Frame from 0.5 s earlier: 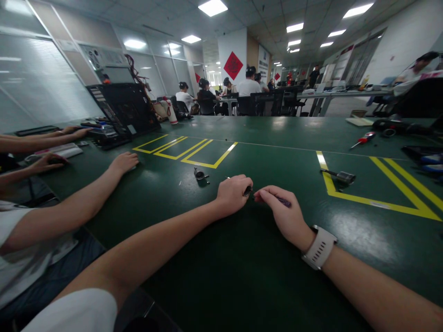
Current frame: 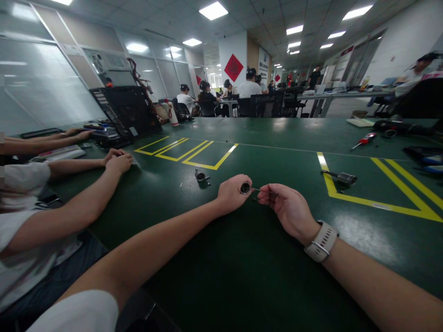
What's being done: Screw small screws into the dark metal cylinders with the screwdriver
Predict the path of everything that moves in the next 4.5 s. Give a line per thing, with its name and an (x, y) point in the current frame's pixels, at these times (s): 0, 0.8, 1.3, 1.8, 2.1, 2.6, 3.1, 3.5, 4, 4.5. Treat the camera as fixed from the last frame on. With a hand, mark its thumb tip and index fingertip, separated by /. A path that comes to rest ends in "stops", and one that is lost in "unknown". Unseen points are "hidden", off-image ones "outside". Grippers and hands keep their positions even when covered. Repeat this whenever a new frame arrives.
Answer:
dark metal cylinder: (245, 188) (247, 191) (247, 191) (247, 191) (247, 191) (246, 190) (244, 188) (232, 170) (225, 161) (257, 193)
purple-handled screwdriver: (271, 193) (271, 193) (272, 196) (273, 197) (271, 196) (271, 195) (279, 194) (265, 195) (233, 214) outside
left hand: (252, 189)/(249, 189) (252, 191)/(250, 192) (248, 191)/(249, 192) (249, 191)/(250, 192) (249, 191)/(250, 192) (250, 190)/(249, 191) (245, 188)/(247, 188) (244, 167)/(237, 169) (242, 157)/(230, 161) (290, 199)/(275, 202)
right hand: (270, 185)/(262, 189) (269, 185)/(262, 191) (265, 188)/(259, 194) (262, 190)/(258, 195) (266, 187)/(261, 193) (270, 187)/(264, 192) (272, 186)/(267, 193) (255, 192)/(254, 188) (226, 217)/(220, 208) outside

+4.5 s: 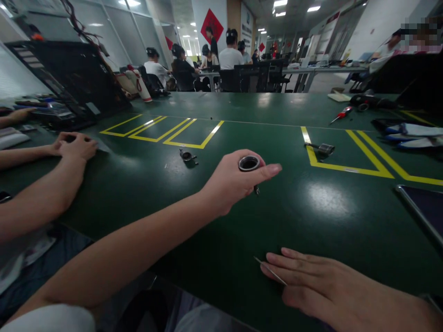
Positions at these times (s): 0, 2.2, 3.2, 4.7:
dark metal cylinder: (248, 163) (285, 222) (288, 221) (285, 227)
purple-handled screwdriver: (284, 282) hidden (373, 273) (395, 271)
left hand: (280, 165)/(265, 171) (294, 239)/(297, 213) (301, 239)/(300, 212) (296, 231)/(298, 223)

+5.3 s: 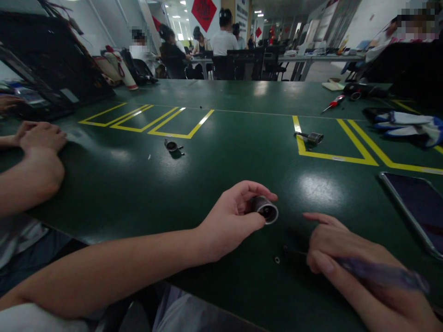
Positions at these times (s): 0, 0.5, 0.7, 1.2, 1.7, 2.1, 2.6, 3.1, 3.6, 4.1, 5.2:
dark metal cylinder: (265, 210) (269, 211) (271, 213) (261, 197) (262, 198) (263, 202) (268, 200) (273, 206) (270, 211) (264, 198) (274, 208)
purple-handled screwdriver: (350, 265) (328, 274) (326, 276) (284, 269) (375, 244) (367, 250) (356, 227) (347, 249) (335, 268) (346, 252) (331, 273)
small dark screw: (285, 249) (277, 235) (281, 239) (291, 251) (304, 264) (304, 264) (284, 225) (279, 204) hidden hidden hidden
small dark screw: (277, 260) (277, 260) (277, 260) (277, 260) (277, 260) (277, 260) (277, 260) (277, 260) (277, 260) (277, 260) (276, 219)
left hand: (273, 223)/(273, 200) (278, 219)/(276, 199) (280, 222)/(277, 201) (269, 203)/(266, 187) (270, 204)/(268, 187) (270, 207)/(268, 191) (277, 216)/(273, 188) (283, 220)/(282, 196) (275, 213)/(283, 202) (265, 206)/(274, 189) (276, 218)/(278, 198)
right hand: (312, 255)/(315, 276) (320, 278)/(303, 271) (318, 277)/(299, 272) (294, 320)/(283, 290) (331, 227)/(342, 263) (321, 232)/(342, 275) (339, 211)/(327, 236) (321, 245)/(303, 230) (314, 262)/(293, 243) (320, 235)/(321, 277) (336, 275)/(312, 275)

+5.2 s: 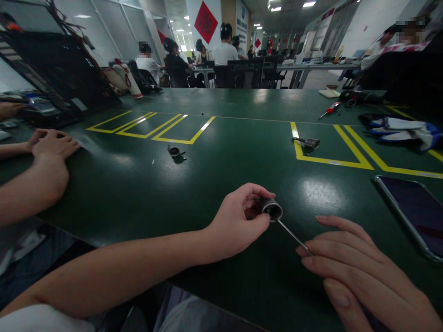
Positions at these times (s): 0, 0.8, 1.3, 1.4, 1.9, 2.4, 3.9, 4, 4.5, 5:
dark metal cylinder: (271, 209) (275, 217) (275, 219) (275, 219) (273, 220) (261, 204) (233, 142) (233, 142) (229, 144) (230, 150)
purple-handled screwdriver: (322, 267) (318, 265) (318, 268) (318, 268) (314, 270) (306, 263) hidden (232, 148) (254, 140) (247, 150)
left hand: (273, 219)/(274, 200) (278, 220)/(280, 209) (277, 220)/(285, 208) (275, 219)/(285, 208) (272, 219)/(286, 210) (264, 205)/(274, 195) (238, 149)/(236, 138) (238, 148)/(235, 138) (239, 148)/(234, 143) (234, 151)/(233, 151)
right hand: (327, 270)/(304, 270) (310, 262)/(291, 261) (308, 258)/(290, 263) (308, 260)/(290, 265) (303, 258)/(286, 266) (304, 266)/(288, 268) unknown

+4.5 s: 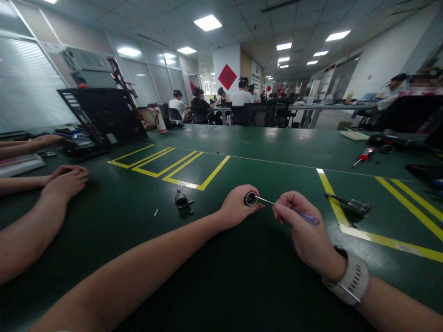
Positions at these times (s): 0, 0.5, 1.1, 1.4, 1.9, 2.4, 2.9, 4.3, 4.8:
purple-handled screwdriver: (291, 211) (280, 225) (282, 215) (281, 222) (278, 212) (279, 213) (280, 219) (279, 214) (279, 214)
left hand: (264, 207)/(257, 199) (256, 208)/(256, 209) (258, 205)/(254, 206) (253, 204)/(252, 206) (257, 204)/(252, 206) (256, 204)/(252, 206) (250, 203)/(251, 205) (254, 204)/(252, 206) (258, 206)/(254, 207)
right hand: (275, 204)/(279, 209) (268, 221)/(266, 225) (275, 209)/(272, 215) (266, 219)/(263, 221) (275, 207)/(271, 213) (276, 207)/(270, 212) (269, 215)/(266, 216) (277, 210)/(274, 215) (278, 208)/(274, 213)

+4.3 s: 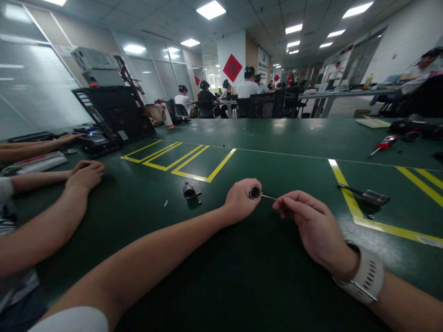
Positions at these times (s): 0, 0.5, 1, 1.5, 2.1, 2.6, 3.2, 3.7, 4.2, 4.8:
right hand: (284, 198)/(281, 204) (285, 196)/(281, 202) (283, 199)/(279, 205) (283, 198)/(280, 203) (286, 197)/(282, 203) (286, 197)/(282, 204) (284, 200)/(281, 207) (284, 198)/(283, 203) (292, 196)/(291, 202) (284, 200)/(284, 209)

